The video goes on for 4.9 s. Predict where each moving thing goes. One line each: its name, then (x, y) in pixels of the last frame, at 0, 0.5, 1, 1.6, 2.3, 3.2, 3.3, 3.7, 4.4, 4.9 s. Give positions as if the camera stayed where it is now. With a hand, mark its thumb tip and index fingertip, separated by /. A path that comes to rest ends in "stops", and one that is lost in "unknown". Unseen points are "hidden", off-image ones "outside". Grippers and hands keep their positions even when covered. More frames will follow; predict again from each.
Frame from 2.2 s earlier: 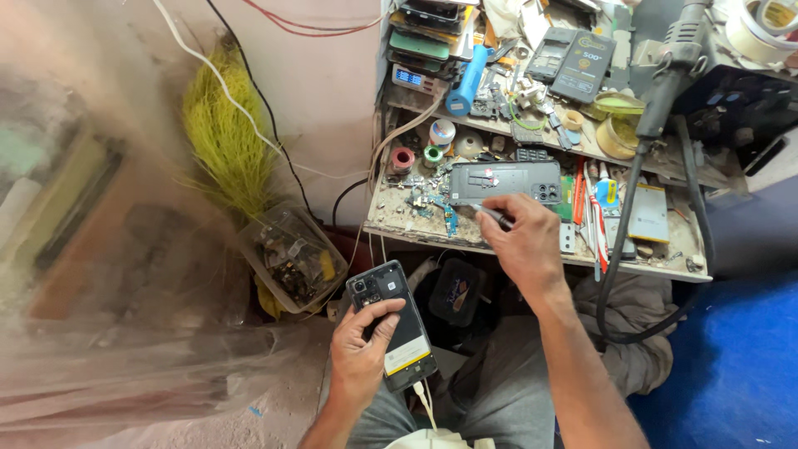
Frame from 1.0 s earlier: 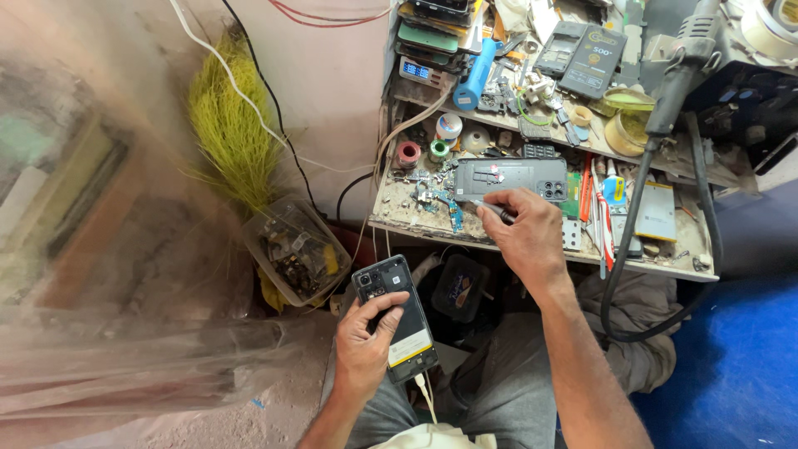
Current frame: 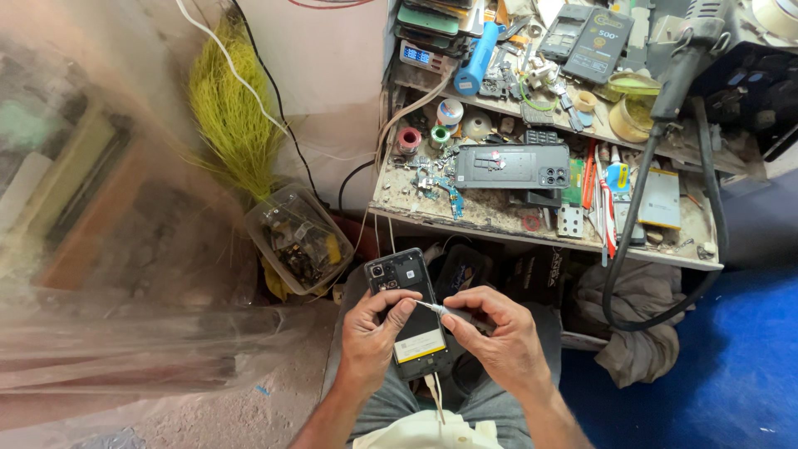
black smartphone with exposed battery: (407, 313) (409, 320) (407, 318) (393, 305) (394, 288) (395, 290) (397, 290) (395, 290) (393, 288) (388, 287)
small precision screwdriver: (459, 316) (464, 320) (477, 311) (480, 320) (464, 353) (449, 364) (450, 364) (448, 363) (449, 363) (443, 367)
left hand: (410, 305)/(417, 300) (416, 314)/(420, 305) (414, 313)/(415, 298) (382, 286)/(398, 275) (394, 284)/(421, 265) stops
right hand: (447, 321)/(448, 305) (452, 323)/(451, 310) (470, 316)/(469, 303) (478, 324)/(475, 311) (456, 360)/(458, 342) (439, 369)/(439, 353) (441, 364)/(441, 351) (439, 361)/(435, 352) (438, 372)/(438, 349) (430, 377)/(427, 354)

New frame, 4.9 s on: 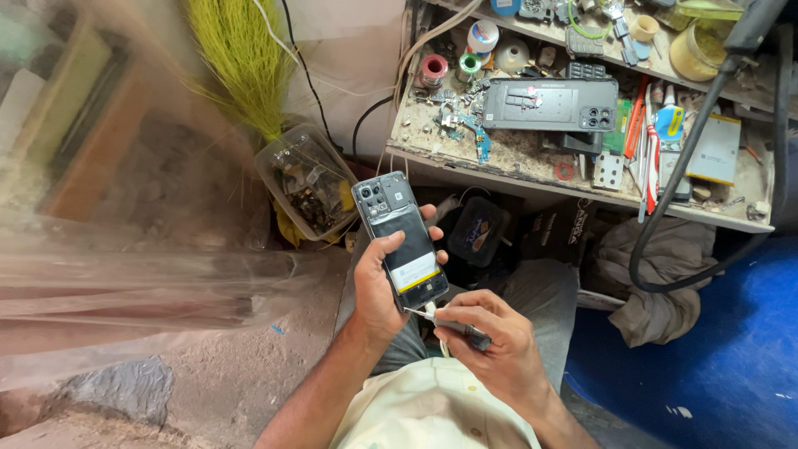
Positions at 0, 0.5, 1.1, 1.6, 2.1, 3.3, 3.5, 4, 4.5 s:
black smartphone with exposed battery: (400, 241) (399, 241) (395, 242) (396, 242) (406, 246) (404, 249) (403, 248) (386, 247) (384, 250)
small precision screwdriver: (455, 326) (455, 325) (451, 327) (449, 328) (447, 327) (443, 326) (444, 325) (568, 150) (572, 131)
left hand: (397, 235)/(419, 207) (394, 235)/(417, 208) (392, 234)/(418, 207) (405, 249)/(421, 211) (418, 258)/(427, 216) (417, 262)/(422, 219) (417, 261)/(422, 218) (387, 250)/(405, 211) (384, 246)/(391, 212)
right hand: (440, 335)/(439, 312) (440, 335)/(440, 317) (436, 339)/(435, 323) (441, 338)/(437, 320) (434, 342)/(444, 315) (428, 335)/(434, 298) (428, 334)/(432, 297) (558, 153)/(576, 140) (552, 127)/(565, 119)

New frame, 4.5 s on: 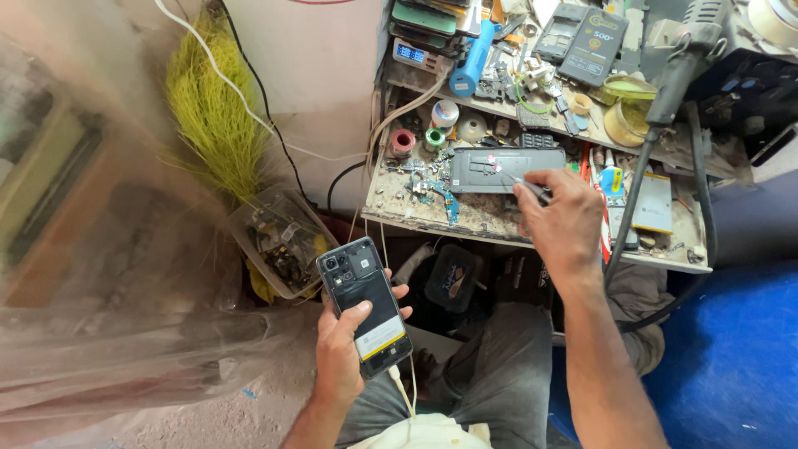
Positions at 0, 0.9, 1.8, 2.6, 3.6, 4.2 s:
black smartphone with exposed battery: (365, 307) (400, 307) (392, 305) (373, 298) (376, 295) (379, 299)
small precision screwdriver: (534, 191) (445, 313) (461, 322) (443, 367) (428, 358) (435, 349)
left hand: (365, 304)/(371, 269) (403, 309)/(412, 299) (401, 306)/(400, 287) (378, 300)/(384, 277) (383, 308)/(392, 283) (387, 311)/(395, 287)
right hand: (516, 188)/(527, 180) (450, 305)/(442, 304) (452, 323)/(453, 311) (429, 372)/(430, 356) (412, 367)/(419, 348) (417, 360)/(422, 338)

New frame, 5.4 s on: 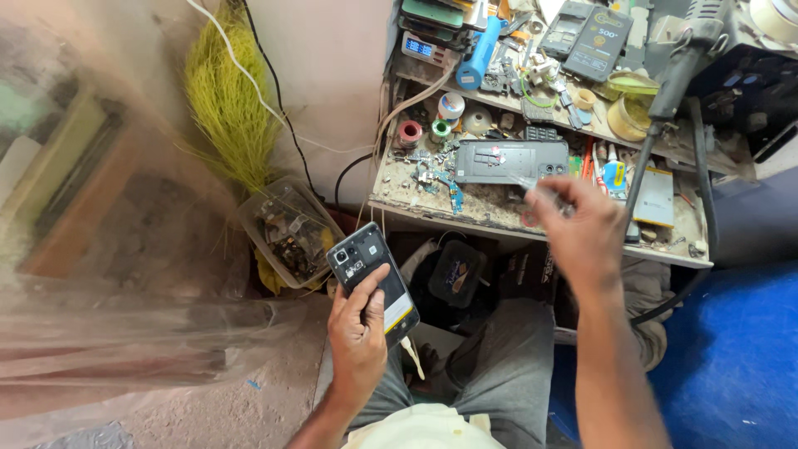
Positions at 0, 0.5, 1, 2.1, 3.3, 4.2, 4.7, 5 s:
black smartphone with exposed battery: (373, 287) (370, 290) (396, 286) (394, 291) (381, 284) stops
small precision screwdriver: (544, 196) (538, 157) (457, 295) (451, 315) (461, 337) (443, 340) (435, 333) (436, 331)
left hand: (378, 292)/(385, 268) (375, 293)/(381, 271) (400, 288)/(406, 275) (399, 295)/(407, 296) (386, 286)/(387, 262) (380, 291)/(389, 267) (384, 293)/(394, 267) (385, 294)/(395, 268)
right hand: (532, 194)/(545, 181) (522, 154)/(530, 144) (450, 300)/(451, 284) (440, 321)/(442, 301) (451, 342)/(452, 324) (429, 351)/(436, 317) (424, 340)/(431, 329) (421, 330)/(427, 316)

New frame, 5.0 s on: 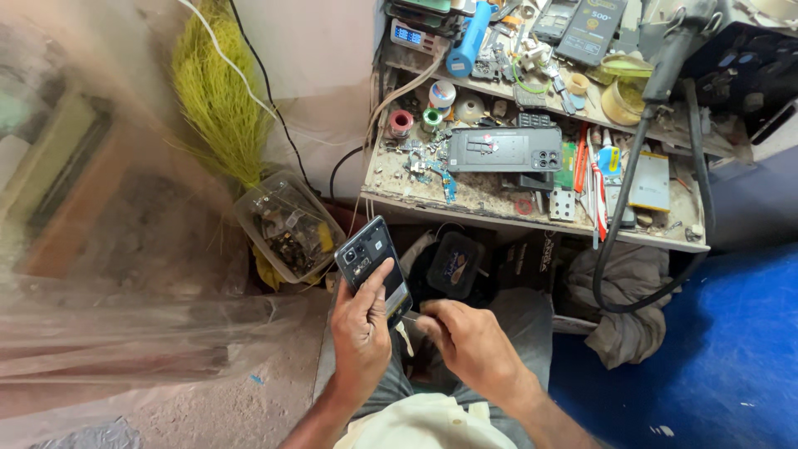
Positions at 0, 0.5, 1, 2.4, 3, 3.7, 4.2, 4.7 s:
black smartphone with exposed battery: (374, 273) (373, 273) (373, 276) (372, 276) (399, 286) (398, 290) (391, 286) (381, 280)
small precision screwdriver: (431, 322) (433, 324) (433, 326) (513, 226) (447, 295) (457, 302) (472, 310) (471, 335)
left hand: (380, 287)/(389, 260) (379, 286)/(388, 260) (379, 287)/(388, 261) (379, 278)/(382, 259) (399, 286)/(409, 283) (403, 291)/(410, 289) (398, 288)/(403, 276) (384, 288)/(394, 271)
right hand: (417, 322)/(423, 307) (421, 323)/(425, 301) (420, 335)/(426, 294) (496, 223)/(501, 211) (444, 298)/(440, 287) (445, 312)/(443, 294) (460, 313)/(461, 296) (457, 338)/(459, 321)

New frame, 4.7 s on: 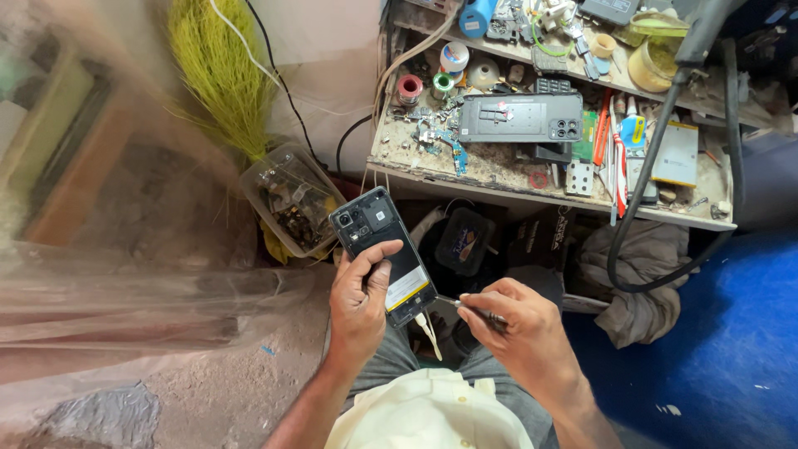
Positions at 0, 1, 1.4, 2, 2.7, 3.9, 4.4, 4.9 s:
black smartphone with exposed battery: (384, 256) (379, 257) (380, 257) (383, 257) (380, 254) (379, 254) (367, 259) (362, 262)
small precision screwdriver: (476, 312) (473, 314) (472, 313) (464, 307) (451, 300) (450, 300) (506, 241) (515, 139)
left hand: (387, 263)/(397, 246) (385, 266)/(396, 248) (386, 265)/(397, 248) (389, 268)/(402, 251) (388, 269)/(399, 250) (385, 268)/(398, 248) (370, 266)/(379, 244) (364, 268)/(373, 248)
right hand: (462, 315)/(464, 298) (458, 315)/(456, 298) (457, 314)/(456, 296) (446, 299)/(453, 292) (436, 305)/(444, 279) (438, 307)/(445, 264) (497, 249)/(508, 239) (504, 141)/(520, 133)

